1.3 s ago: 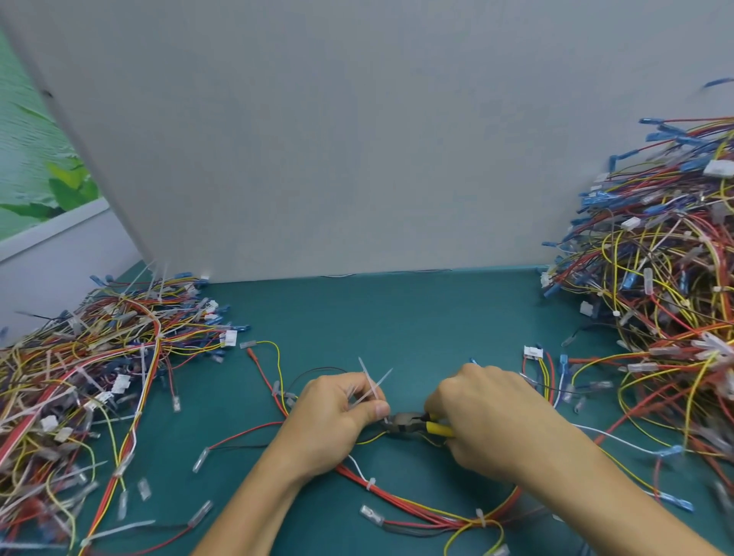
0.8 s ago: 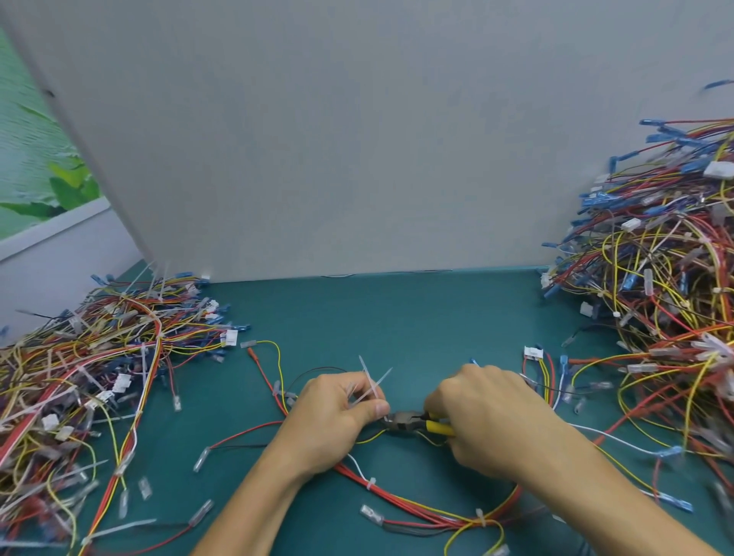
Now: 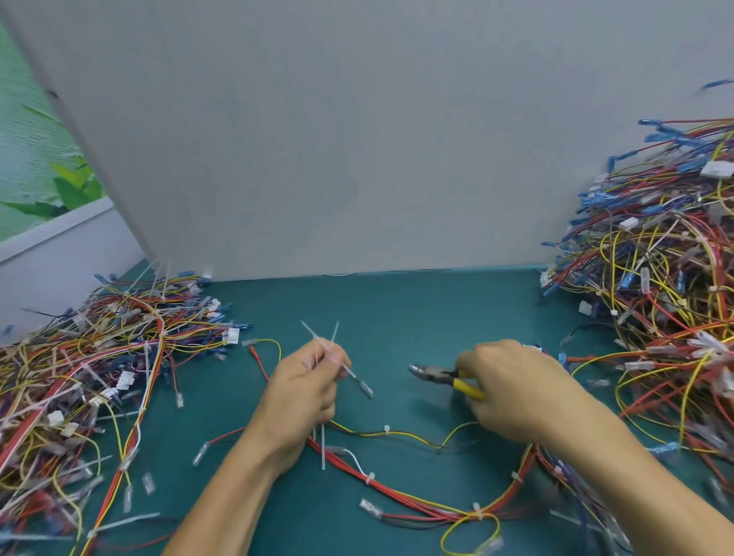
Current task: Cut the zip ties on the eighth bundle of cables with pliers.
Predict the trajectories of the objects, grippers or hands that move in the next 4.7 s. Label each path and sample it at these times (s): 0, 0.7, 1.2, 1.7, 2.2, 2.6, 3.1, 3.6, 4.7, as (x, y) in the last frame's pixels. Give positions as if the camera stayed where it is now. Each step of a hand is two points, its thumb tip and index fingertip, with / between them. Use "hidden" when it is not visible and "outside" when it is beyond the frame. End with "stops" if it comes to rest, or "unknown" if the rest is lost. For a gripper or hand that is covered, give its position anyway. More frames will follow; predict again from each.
yellow-handled pliers: (452, 379) (468, 349) (525, 322) (506, 387) (558, 283) (591, 273) (559, 274) (550, 296) (541, 300)
red and yellow cable bundle: (415, 504) (415, 504) (415, 504) (416, 503) (414, 392) (422, 347) (416, 377) (409, 379) (404, 353)
bunch of white zip tie offcuts: (328, 347) (353, 463) outside hidden hidden hidden hidden hidden hidden
single white zip tie offcut: (323, 447) (323, 447) (323, 447) (313, 393) (302, 339) (316, 344) (324, 338) (343, 426) (343, 426)
left hand: (339, 351)/(340, 373) (433, 545)/(430, 528) (332, 416)/(316, 443) (320, 419)/(305, 439) (308, 308)/(305, 294) (318, 316)/(317, 304) (327, 316)/(330, 300) (339, 311)/(324, 268) (304, 302)/(291, 275)
right hand: (466, 381)/(467, 378) (477, 358)/(474, 352) (518, 339)/(544, 344) (524, 406)/(530, 396) (502, 291)/(512, 282) (539, 258)/(562, 249) (503, 269)/(524, 257) (501, 287)/(523, 283) (487, 294)/(512, 286)

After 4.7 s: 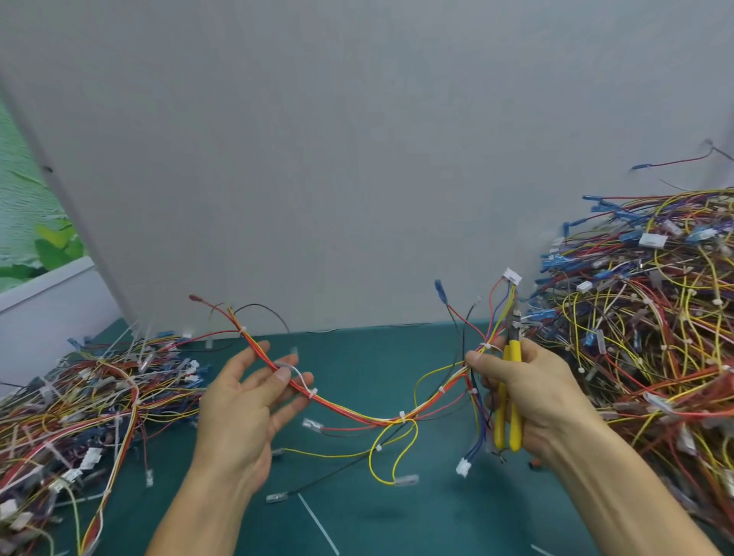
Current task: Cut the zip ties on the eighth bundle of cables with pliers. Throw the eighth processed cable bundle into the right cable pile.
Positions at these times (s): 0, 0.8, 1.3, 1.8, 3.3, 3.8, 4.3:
yellow-handled pliers: (513, 361) (493, 331) (504, 321) (528, 332) hidden hidden hidden
red and yellow cable bundle: (384, 421) (438, 434) (449, 356) (438, 318) hidden hidden outside
left hand: (285, 369)/(273, 341) (437, 401)/(429, 399) (448, 333)/(458, 342) (448, 303)/(432, 325) unknown
right hand: (463, 356)/(485, 348) (454, 342)/(462, 331) (459, 314)/(482, 308) (439, 326)/(556, 201) outside unknown

